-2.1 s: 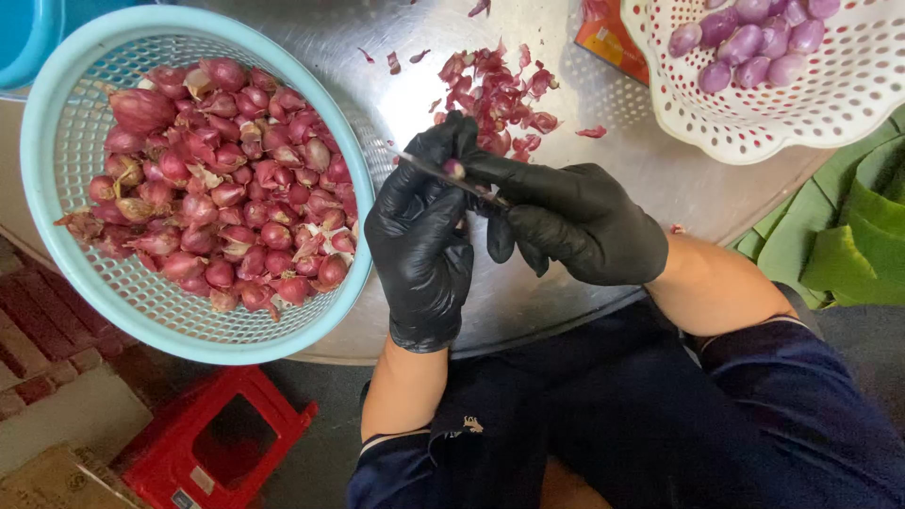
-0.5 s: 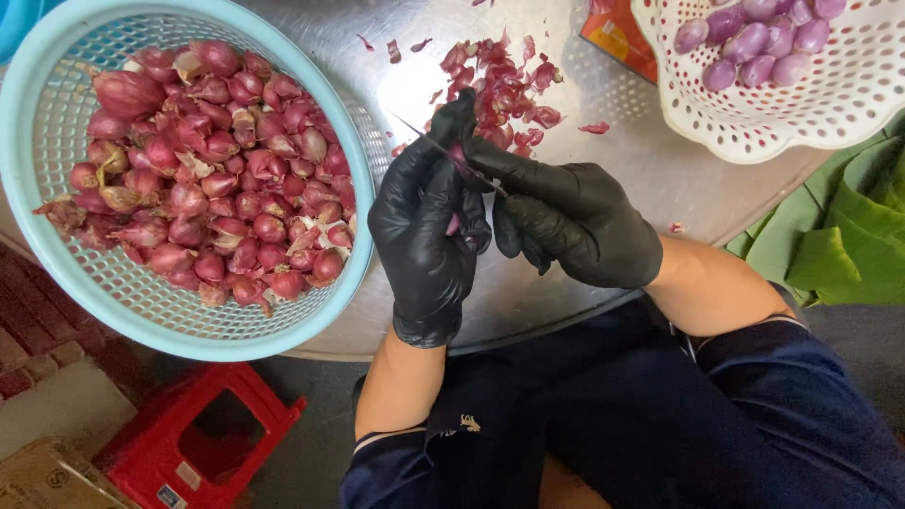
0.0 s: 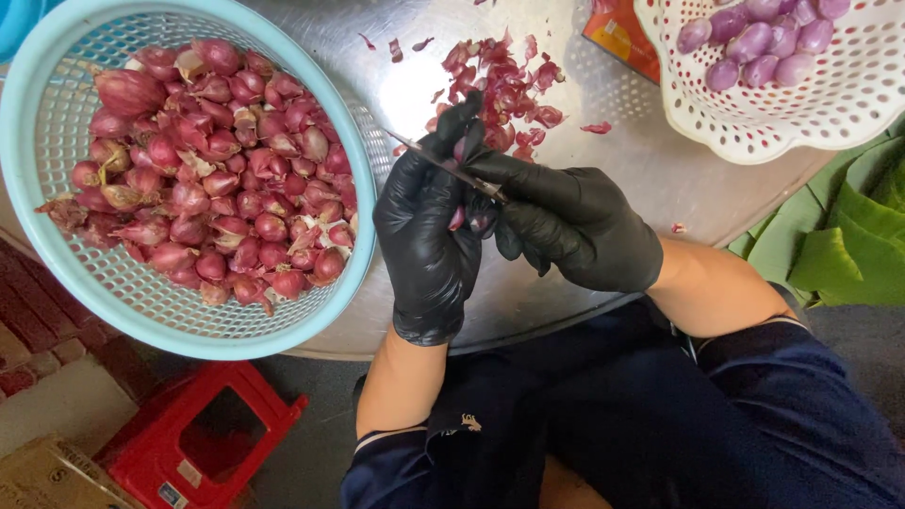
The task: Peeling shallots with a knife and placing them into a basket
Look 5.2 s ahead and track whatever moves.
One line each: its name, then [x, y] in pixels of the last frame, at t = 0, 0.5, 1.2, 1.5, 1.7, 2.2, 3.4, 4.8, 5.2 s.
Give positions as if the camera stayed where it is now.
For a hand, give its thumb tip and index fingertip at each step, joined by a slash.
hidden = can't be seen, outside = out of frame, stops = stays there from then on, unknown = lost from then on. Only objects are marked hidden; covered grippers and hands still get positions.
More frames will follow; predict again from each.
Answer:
kitchen knife: [455, 170] [458, 174] [467, 146] [445, 163] [451, 144] [483, 102] [564, 32] [490, 143] [471, 160]
small purple shallot: [461, 148] [460, 163] [460, 165] [458, 160] [458, 156] [456, 148] [696, 1] stops
round reddish-purple shallot: [457, 219] [462, 222] [463, 219] [467, 226] [468, 224] hidden [487, 105] [470, 151] [482, 158]
left hand: [455, 165]/[453, 114] [461, 158]/[462, 129] [463, 165]/[462, 128] [466, 165]/[457, 128] [457, 158]/[456, 122] [454, 154]/[443, 109] [407, 74]/[476, 0] [483, 159]/[460, 130] [503, 149]/[472, 134]
right hand: [514, 209]/[478, 163] [523, 223]/[487, 155] [525, 202]/[488, 147] [505, 212]/[477, 156] [508, 200]/[487, 139] [523, 165]/[496, 117] [533, 122]/[538, 54] [533, 190]/[513, 126] [525, 199]/[494, 149]

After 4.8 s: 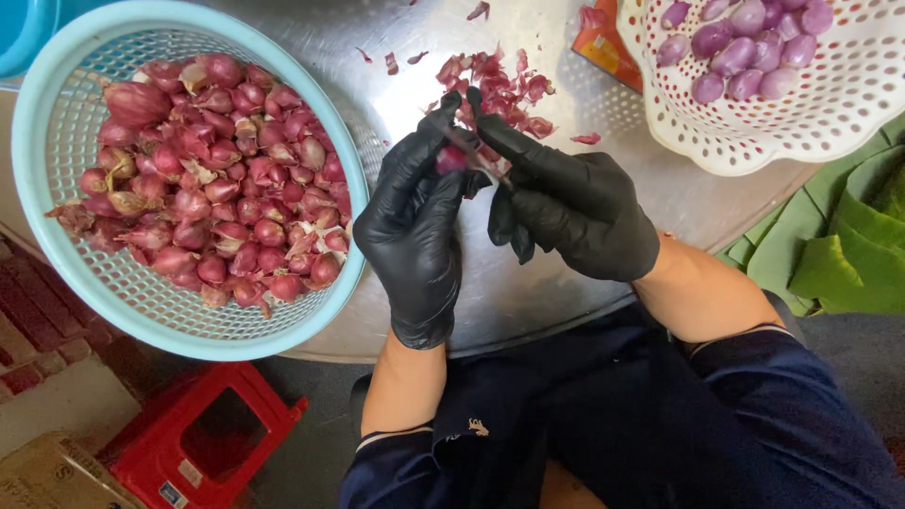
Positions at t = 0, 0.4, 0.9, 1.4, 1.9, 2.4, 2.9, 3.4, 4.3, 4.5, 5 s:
kitchen knife: [470, 153] [451, 168] [465, 125] [455, 142] [473, 126] [495, 112] [505, 100] [476, 139] [460, 144] [460, 136] [454, 181]
round reddish-purple shallot: [451, 160] [460, 166] [461, 161] [450, 168] [456, 170] [450, 174] [431, 160] [457, 168] [465, 171] stops
left hand: [464, 167]/[441, 139] [480, 158]/[449, 144] [458, 160]/[444, 132] [455, 168]/[436, 143] [451, 176]/[445, 145] [439, 179]/[439, 145] [436, 174]/[409, 123] [457, 169]/[439, 131] [469, 175]/[444, 157] [467, 175]/[442, 160] [469, 181]/[444, 142]
right hand: [510, 197]/[491, 137] [503, 206]/[474, 158] [510, 190]/[490, 155] [505, 202]/[484, 170] [515, 194]/[497, 160] [528, 181]/[512, 147] [529, 181]/[512, 138] [512, 193]/[488, 146] [504, 205]/[482, 160] [504, 198]/[482, 157] [502, 218]/[476, 154]

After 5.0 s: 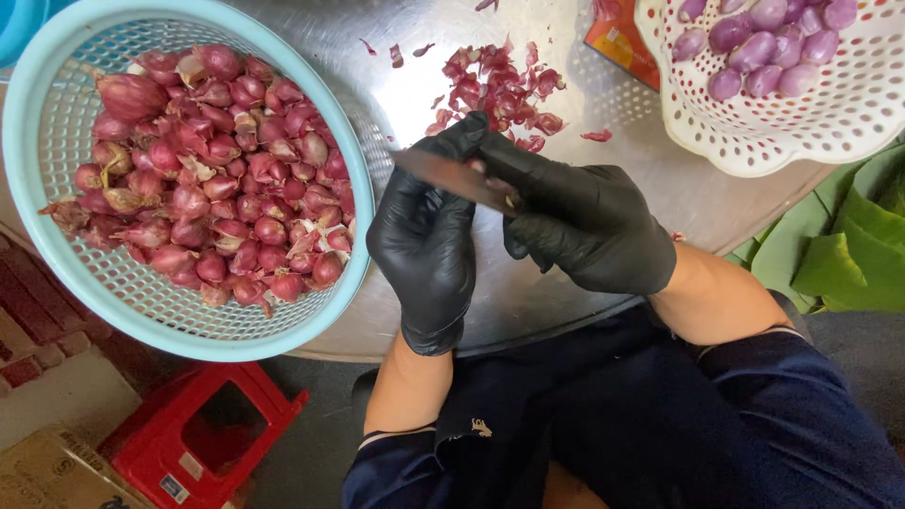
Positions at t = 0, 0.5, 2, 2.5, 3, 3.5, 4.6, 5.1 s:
kitchen knife: [461, 181] [446, 189] [469, 139] [491, 118] [449, 191] [481, 129] [451, 168] [465, 144]
left hand: [477, 180]/[451, 139] [475, 184]/[434, 140] [469, 174]/[458, 147] [457, 181]/[454, 133] [461, 184]/[445, 137] [474, 172]/[454, 140] [467, 180]/[438, 128] [454, 185]/[445, 130]
right hand: [510, 219]/[485, 152] [497, 227]/[483, 159] [521, 206]/[498, 149] [550, 206]/[521, 141] [502, 234]/[488, 149] [527, 186]/[500, 134] [507, 218]/[482, 156] [524, 208]/[494, 156]

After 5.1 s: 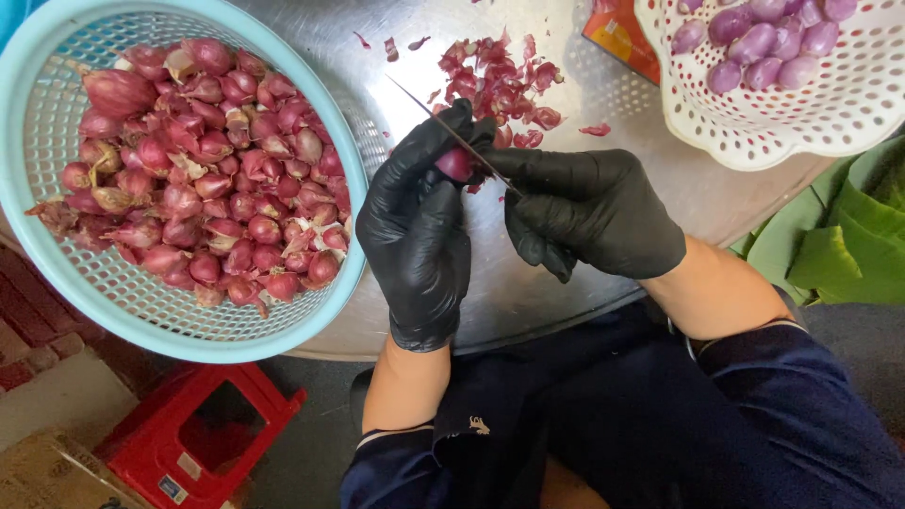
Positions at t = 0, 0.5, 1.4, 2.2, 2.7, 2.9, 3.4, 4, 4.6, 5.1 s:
kitchen knife: [461, 141] [489, 106] [473, 139] [491, 145] [470, 141] [487, 122] [458, 158] [469, 115] [468, 119] [441, 164]
left hand: [450, 183]/[441, 127] [449, 173]/[439, 122] [463, 176]/[458, 140] [459, 167]/[445, 123] [459, 170]/[449, 123] [457, 166]/[446, 123] [455, 166]/[444, 123] [455, 165]/[438, 120] [468, 167]/[451, 138] [463, 170]/[433, 133]
right hand: [522, 206]/[490, 154] [539, 187]/[509, 116] [532, 201]/[493, 151] [536, 219]/[497, 131] [526, 202]/[495, 147] [532, 188]/[508, 122] [525, 213]/[484, 137] [528, 188]/[500, 133] [524, 190]/[490, 134] [497, 218]/[477, 153]

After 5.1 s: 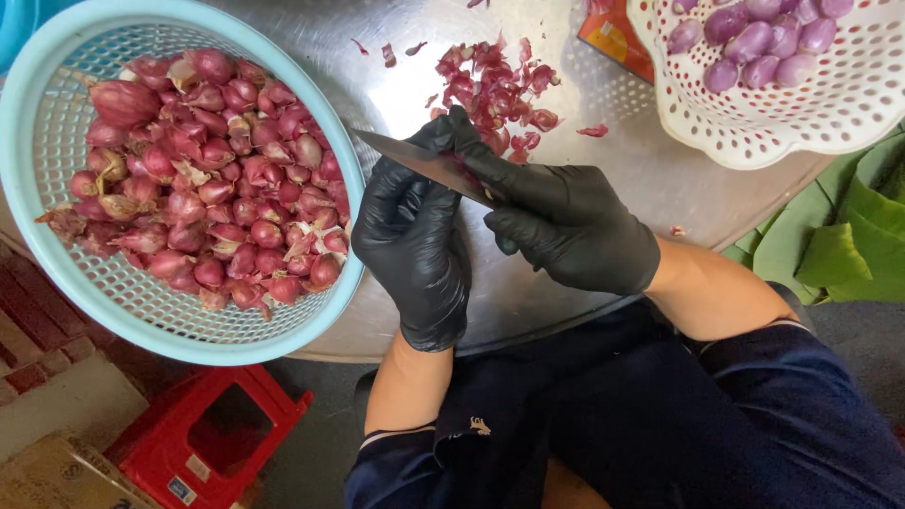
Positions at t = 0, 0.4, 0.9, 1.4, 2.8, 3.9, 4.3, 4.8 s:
kitchen knife: [436, 168] [460, 132] [447, 166] [451, 147] [455, 134] [457, 151] [448, 152] [477, 99]
left hand: [456, 173]/[426, 138] [444, 168]/[422, 132] [457, 175]/[447, 139] [454, 171]/[438, 134] [438, 179]/[431, 134] [447, 170]/[417, 114] [461, 171]/[411, 111] [437, 172]/[419, 120]
right hand: [492, 220]/[471, 157] [512, 191]/[485, 134] [502, 216]/[471, 141] [506, 206]/[475, 141] [513, 195]/[482, 138] [512, 205]/[475, 129] [502, 207]/[468, 146] [526, 176]/[495, 121]

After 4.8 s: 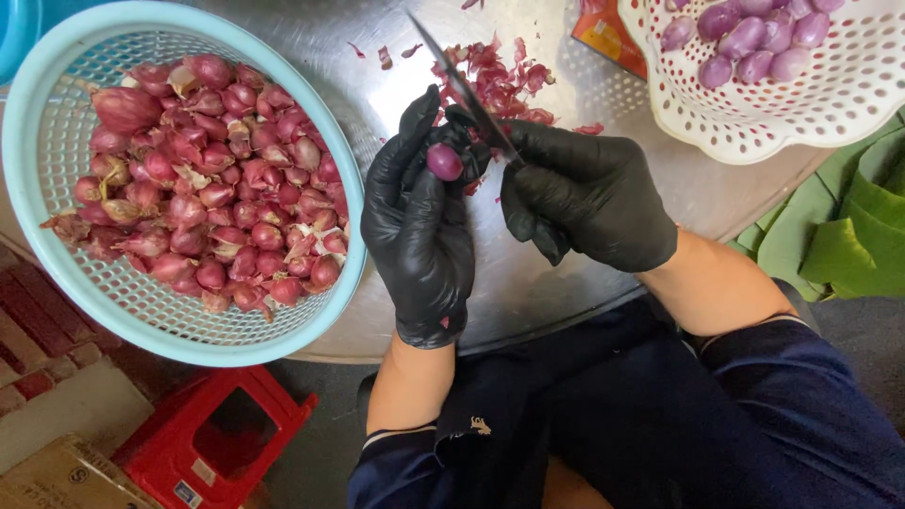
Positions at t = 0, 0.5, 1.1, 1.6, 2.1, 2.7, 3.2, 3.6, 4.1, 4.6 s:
kitchen knife: [471, 99] [448, 141] [463, 114] [487, 60] outside [554, 71] [577, 58] [476, 110] [426, 138] [446, 118]
left hand: [433, 172]/[414, 121] [444, 168]/[420, 124] [440, 174]/[424, 129] [422, 176]/[407, 141] [757, 22]/outside [468, 133]/[485, 104] [459, 164]/[475, 128] [236, 220]/[251, 189] [285, 166]/[296, 150] [230, 154]/[215, 116]
right hand: [520, 175]/[489, 121] [509, 206]/[470, 139] [515, 182]/[476, 138] [525, 122]/[491, 120] [535, 83]/[531, 117] [588, 72]/[568, 212] [585, 73]/[515, 23] [494, 146]/[454, 123] [478, 191]/[432, 152] [508, 172]/[513, 221]

